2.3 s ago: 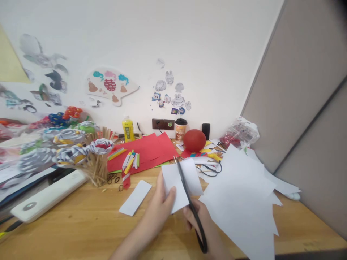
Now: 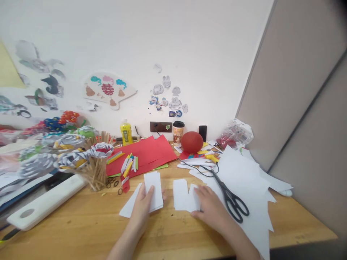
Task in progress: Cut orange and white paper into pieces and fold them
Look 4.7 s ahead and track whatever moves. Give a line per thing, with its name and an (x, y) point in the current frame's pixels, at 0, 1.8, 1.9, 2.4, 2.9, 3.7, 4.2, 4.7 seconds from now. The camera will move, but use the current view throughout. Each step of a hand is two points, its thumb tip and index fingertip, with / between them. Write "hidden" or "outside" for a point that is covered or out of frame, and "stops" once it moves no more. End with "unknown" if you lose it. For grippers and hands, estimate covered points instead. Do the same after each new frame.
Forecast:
small bundle of white paper: (153, 191) (165, 199) (164, 196) (155, 191) (165, 198) (170, 197) (172, 195) (139, 197)
white paper slip: (194, 199) (176, 209) (176, 209) (177, 197) hidden hidden hidden hidden
left hand: (158, 184)/(155, 184) (169, 194)/(165, 183) (167, 193)/(161, 181) (159, 190)/(161, 186) (171, 197)/(173, 193) (163, 200)/(164, 190) (166, 197)/(169, 193) (134, 194)/(133, 194)
right hand: (197, 207)/(195, 194) (170, 183)/(167, 178) (170, 185)/(169, 175) (178, 199)/(175, 190) (168, 205)/(167, 178) (181, 186)/(177, 192) (178, 194)/(176, 188) (148, 190)/(141, 185)

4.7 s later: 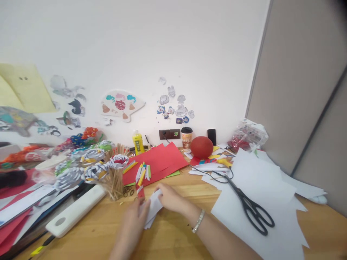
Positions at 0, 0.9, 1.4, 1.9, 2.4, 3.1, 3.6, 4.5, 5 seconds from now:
black scissors: (246, 202) (246, 202) (246, 202) (246, 202) (252, 204) (239, 199) (223, 193) (280, 197) (265, 189)
stack of white paper strips: (150, 217) (153, 204) (155, 206) (146, 207) (149, 204) (146, 203) stops
pile of large white sheets: (260, 202) (260, 202) (260, 202) (260, 202) (260, 202) (260, 202) (253, 204) (253, 197) (252, 194)
left hand: (149, 201)/(148, 201) (148, 202)/(148, 203) (147, 203)/(147, 204) (140, 202)/(139, 204) (147, 199)/(149, 198) (226, 223)/(219, 199) (218, 242)/(219, 213) (262, 229)/(243, 203) (264, 231)/(247, 204)
right hand: (162, 198)/(155, 193) (159, 202)/(159, 193) (164, 191)/(162, 196) (170, 185)/(168, 183) (223, 194)/(222, 186) (241, 203)/(242, 202) (230, 193)/(228, 199) (286, 194)/(281, 200) (271, 189)/(268, 192)

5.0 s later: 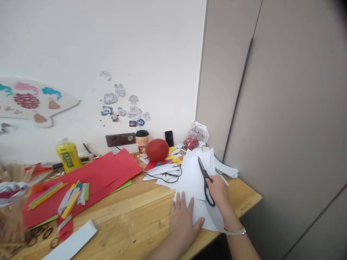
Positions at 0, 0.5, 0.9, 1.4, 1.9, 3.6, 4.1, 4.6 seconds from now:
black scissors: (207, 180) (213, 156) (205, 160) (187, 189) (162, 205) (157, 189) stops
pile of large white sheets: (200, 186) (211, 165) (211, 167) stops
left hand: (203, 217)/(193, 198) (203, 220)/(193, 200) (203, 220)/(194, 200) (196, 230)/(194, 212) (123, 207)/(125, 207) (99, 196)/(113, 186) (110, 194)/(111, 190) (112, 197)/(111, 191)
right hand: (209, 179)/(208, 182) (212, 153)/(214, 151) (208, 161)/(207, 164) (190, 186)/(189, 188) (171, 201)/(166, 204) (127, 177)/(128, 175) (126, 179)/(128, 179) unknown

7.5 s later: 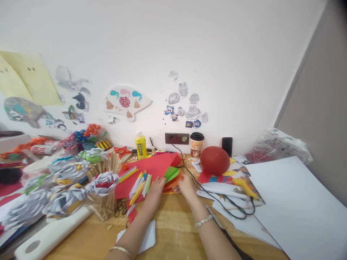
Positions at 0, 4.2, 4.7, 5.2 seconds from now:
orange paper sheet: (172, 184) outside outside outside
red paper sheets: (151, 170) (151, 177) stops
green paper sheet: (171, 173) (175, 189) stops
left hand: (162, 188)/(168, 182) outside unknown

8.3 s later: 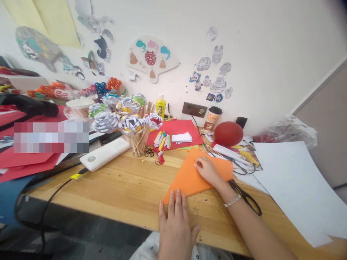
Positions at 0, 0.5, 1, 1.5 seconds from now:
left hand: (189, 217)/(185, 195) (192, 217)/(185, 195) (195, 219)/(185, 195) (197, 234)/(184, 196)
right hand: (196, 164)/(196, 165) (196, 164)/(196, 165) (197, 164)/(192, 158) (195, 164)/(188, 159)

